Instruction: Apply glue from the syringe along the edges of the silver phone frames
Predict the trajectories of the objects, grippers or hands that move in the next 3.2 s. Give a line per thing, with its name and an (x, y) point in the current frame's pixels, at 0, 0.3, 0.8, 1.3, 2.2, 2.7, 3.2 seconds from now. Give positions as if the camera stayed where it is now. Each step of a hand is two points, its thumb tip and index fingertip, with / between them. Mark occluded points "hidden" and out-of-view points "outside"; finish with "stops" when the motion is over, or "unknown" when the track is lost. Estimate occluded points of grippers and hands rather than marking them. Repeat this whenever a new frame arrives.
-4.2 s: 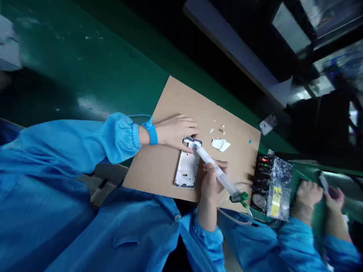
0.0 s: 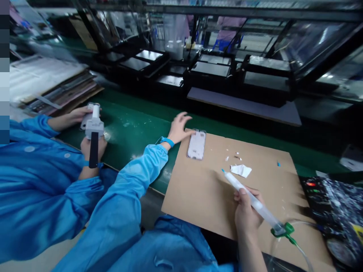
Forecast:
glue syringe with green cap: (254, 202) (256, 204) (276, 210) (268, 208) (259, 205) (260, 205) (261, 208)
silver phone frame: (197, 144) (196, 107) stops
left hand: (192, 131)/(189, 122) (174, 121)/(173, 119) (217, 161)/(217, 159) (224, 170)/(223, 170) (228, 173)/(234, 173) (232, 174)/(239, 173) (232, 175)/(237, 173)
right hand: (241, 187)/(242, 190) (243, 188)/(241, 190) (267, 194)/(265, 196) (257, 193)/(257, 195) (250, 194)/(249, 193) stops

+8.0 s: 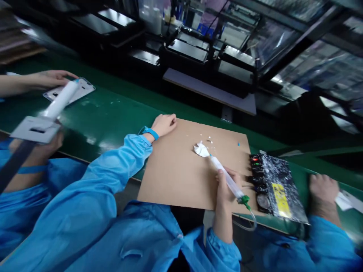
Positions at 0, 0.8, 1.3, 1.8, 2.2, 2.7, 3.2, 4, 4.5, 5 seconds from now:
glue syringe with green cap: (227, 178) (226, 179) (226, 179) (227, 180) (227, 180) (220, 179) (215, 181) stops
silver phone frame: (70, 91) (70, 91) (141, 87) (169, 114) (174, 145) (185, 176) (183, 177) stops
left hand: (175, 122)/(175, 123) (175, 123)/(175, 123) (145, 97)/(129, 83) (157, 123)/(150, 109) (166, 136)/(165, 124) (188, 162)/(188, 150) (184, 168)/(180, 155) stops
right hand: (309, 162)/(309, 171) (300, 162)/(313, 182) unknown

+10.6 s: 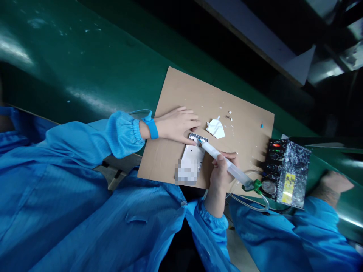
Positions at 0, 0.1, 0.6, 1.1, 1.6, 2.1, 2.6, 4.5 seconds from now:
glue syringe with green cap: (227, 164) (227, 164) (227, 163) (230, 165) (234, 167) (232, 168) (235, 166) (228, 158)
silver phone frame: (192, 159) (192, 159) (192, 160) (192, 159) (194, 75) hidden (309, 43) (309, 43)
left hand: (196, 144)/(191, 132) (196, 144)/(191, 132) (196, 144)/(191, 132) (196, 144)/(191, 131) (170, 54)/(160, 48) (176, 74)/(172, 70) (176, 73)/(173, 64) (203, 92)/(192, 101)
right hand: (219, 153)/(220, 158) (219, 153)/(220, 157) (220, 152)/(219, 157) (223, 154)/(223, 158) (229, 156)/(227, 158) (229, 156)/(222, 156) (232, 156)/(228, 154) (324, 149)/(321, 157)

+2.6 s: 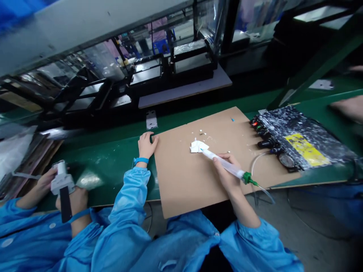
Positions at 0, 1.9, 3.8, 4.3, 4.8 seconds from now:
glue syringe with green cap: (225, 164) (241, 161) hidden hidden (218, 162)
left hand: (157, 137)/(154, 134) (173, 135)/(172, 144) (175, 140)/(175, 140) stops
right hand: (214, 158)/(216, 159) (285, 103)/(287, 110) unknown

